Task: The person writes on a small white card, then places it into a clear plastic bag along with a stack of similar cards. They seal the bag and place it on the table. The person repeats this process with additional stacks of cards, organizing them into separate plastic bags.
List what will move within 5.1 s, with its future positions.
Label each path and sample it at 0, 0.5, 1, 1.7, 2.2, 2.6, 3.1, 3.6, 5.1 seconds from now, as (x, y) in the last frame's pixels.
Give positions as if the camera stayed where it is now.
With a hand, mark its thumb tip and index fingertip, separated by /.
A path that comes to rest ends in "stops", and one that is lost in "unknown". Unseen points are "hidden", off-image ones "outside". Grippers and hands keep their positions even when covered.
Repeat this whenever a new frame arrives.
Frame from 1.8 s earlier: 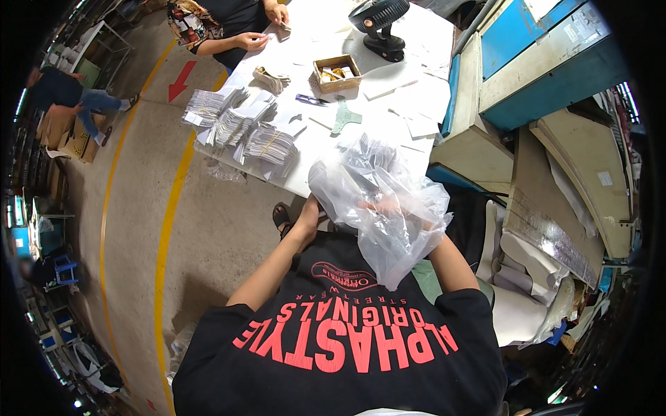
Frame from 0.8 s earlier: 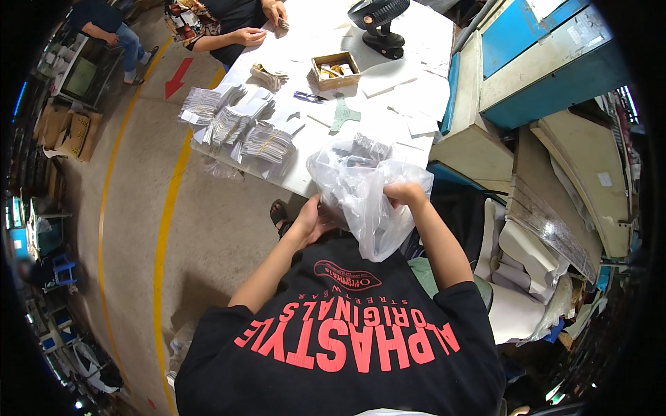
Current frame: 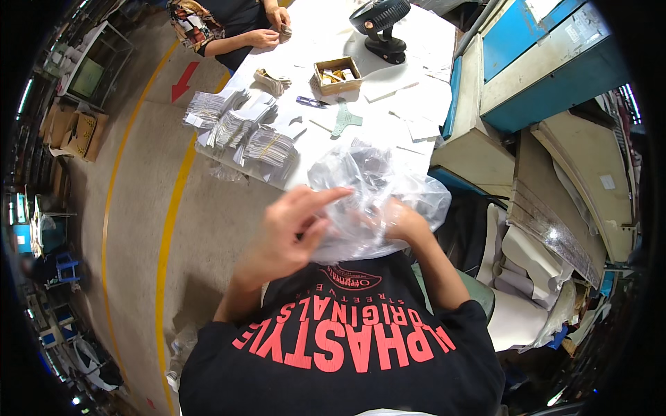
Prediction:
clear plastic bag: (375, 203) (400, 210) (410, 187) (391, 142) (377, 143) (373, 161) (402, 148) stops
rubber-banded stack of grey-white cards: (271, 148) (271, 148) (271, 148) (271, 148) (271, 148) (271, 148) (271, 148) (288, 149) (271, 131)
left hand: (321, 228)/(336, 189) (336, 179)/(361, 144) (298, 127)/(340, 112) (312, 27)/(334, 13) (276, 113)/(305, 116) (273, 130)/(293, 85) (194, 115)/(196, 94) (257, 170)/(266, 167) (209, 165)/(202, 123)
right hand: (355, 223)/(357, 197) (399, 303)/(390, 259) (480, 288)/(485, 255) (544, 243)/(545, 222) (518, 211)/(518, 193) (483, 267)/(491, 247) (276, 234)/(259, 205) (277, 155)/(306, 142) (307, 129)/(298, 119)

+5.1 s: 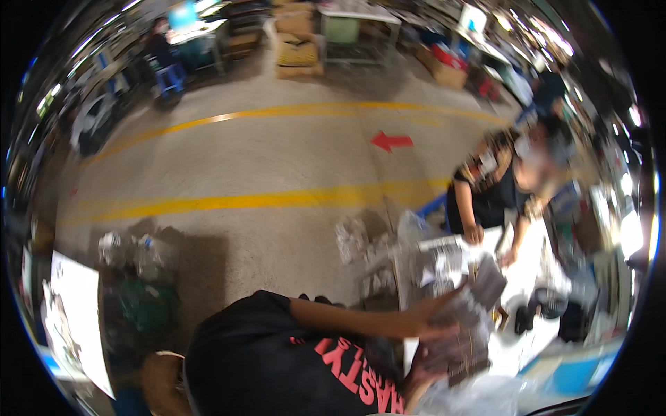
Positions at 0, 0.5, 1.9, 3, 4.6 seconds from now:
clear plastic bag: (473, 397) (473, 397) (455, 383) (444, 391) (444, 390)
rubber-banded stack of grey-white cards: (461, 328) (498, 383) (517, 380) hidden hidden
left hand: (451, 333)/(460, 288) (513, 360)/(537, 318) (495, 377)/(505, 351) (467, 409)/(497, 381) (426, 404)/(461, 403)
right hand: (473, 349)/(468, 330) (523, 394)/(531, 355) (532, 388)/(525, 361) (465, 405)/(455, 388) outside/(446, 406)

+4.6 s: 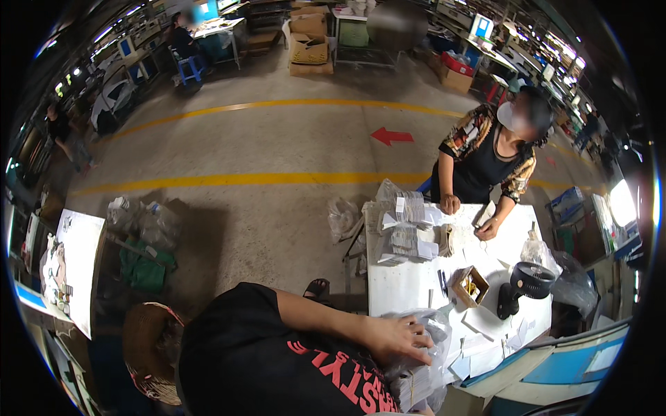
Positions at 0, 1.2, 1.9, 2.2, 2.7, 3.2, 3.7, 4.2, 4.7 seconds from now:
clear plastic bag: (418, 364) (417, 365) (422, 372) (421, 367) (417, 368) (434, 362) (412, 360) (427, 362) (408, 358)
left hand: (389, 358)/(429, 362) (397, 345)/(429, 345) (401, 361)/(415, 356) (397, 353)/(410, 352) (428, 353)/(424, 348) (473, 317)/(470, 310) (417, 359)/(444, 335) (428, 360)/(443, 356) (388, 228)/(378, 219)
right hand: (404, 392)/(417, 376) outside/(390, 407) outside outside (439, 399)/(441, 400) (471, 395)/(477, 388) (414, 358)/(418, 351) (417, 363)/(417, 353) (411, 365)/(411, 349)

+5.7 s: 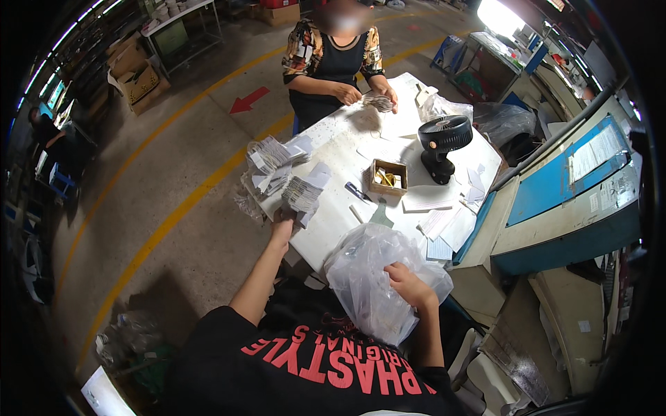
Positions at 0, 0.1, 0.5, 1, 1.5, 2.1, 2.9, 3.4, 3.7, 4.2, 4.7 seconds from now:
clear plastic bag: (383, 281) (383, 280) (384, 283) (393, 285) (410, 282) (376, 295) stops
rubber-banded stack of grey-white cards: (304, 196) (310, 195) (325, 203) (284, 209) (314, 125) (437, 266) (400, 276) (402, 268) (405, 267) (401, 262) (405, 261)
left hand: (292, 211)/(287, 205) (299, 213)/(288, 205) (316, 218)/(300, 206) (267, 214)/(278, 206) (253, 143)/(304, 130) (425, 225)/(416, 233) (402, 247)/(376, 241) (396, 239)/(397, 219) (385, 245)/(394, 222) (380, 247)/(382, 232) (387, 222)/(391, 205)
right hand: (381, 277)/(376, 269) (381, 278)/(377, 270) (382, 279)/(380, 267) (438, 303)/(434, 282) (504, 286)/(480, 255) (472, 263)/(447, 240) (439, 288)/(415, 237) (432, 267)/(412, 242) (429, 259)/(414, 246) (426, 260)/(415, 243) (417, 289)/(405, 246)

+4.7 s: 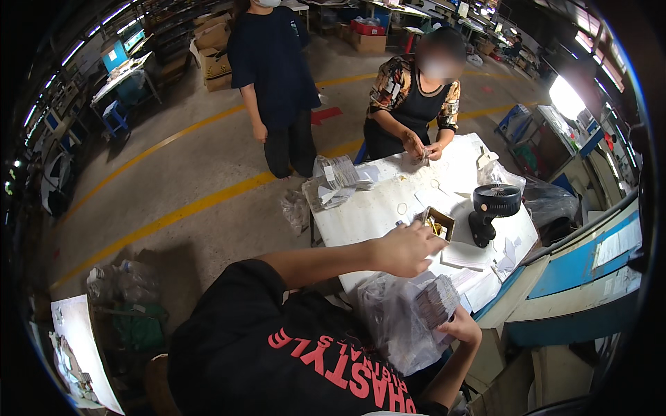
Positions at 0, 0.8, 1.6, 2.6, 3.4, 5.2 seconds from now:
clear plastic bag: (401, 322) (400, 316) (419, 324) (432, 327) (433, 322) (428, 329)
rubber-banded stack of grey-white cards: (435, 302) (429, 305) (433, 316) (441, 297) (425, 298) (425, 298)
left hand: (429, 263)/(437, 249) (459, 268)/(457, 271) (471, 289)/(475, 290) (462, 277)/(476, 262) (444, 256)/(408, 263) (343, 197)/(329, 181)
right hand: (434, 331)/(434, 291) (421, 334)/(443, 287) (458, 332)/(484, 314) (418, 339)/(445, 304) (436, 407)/(442, 397) (495, 334)/(480, 342)

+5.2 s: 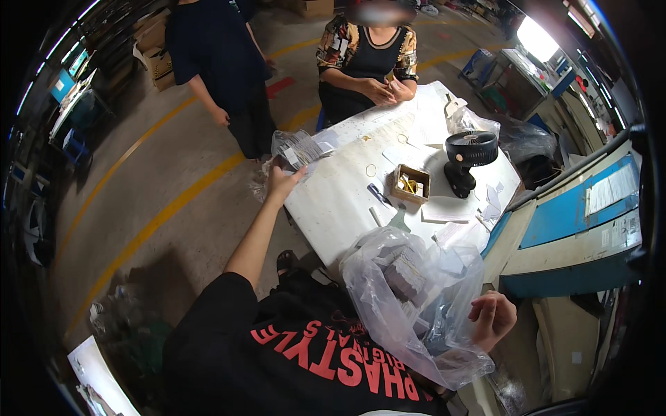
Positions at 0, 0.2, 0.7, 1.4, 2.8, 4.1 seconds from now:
clear plastic bag: (416, 302) (413, 298) (407, 293) (395, 285) (410, 280) (419, 283)
rubber-banded stack of grey-white cards: (302, 153) (297, 153) (301, 155) (328, 180) (334, 189) (331, 181)
left hand: (303, 167)/(285, 154) (302, 171)/(281, 157) (303, 179)/(281, 162) (321, 214)/(325, 189) (322, 238)/(328, 204) (324, 199)/(309, 159)
right hand: (492, 296)/(476, 303) (483, 287)/(469, 298) (471, 281)/(457, 292) (424, 253)/(418, 263) (412, 239)/(409, 229) (431, 242)/(429, 240)

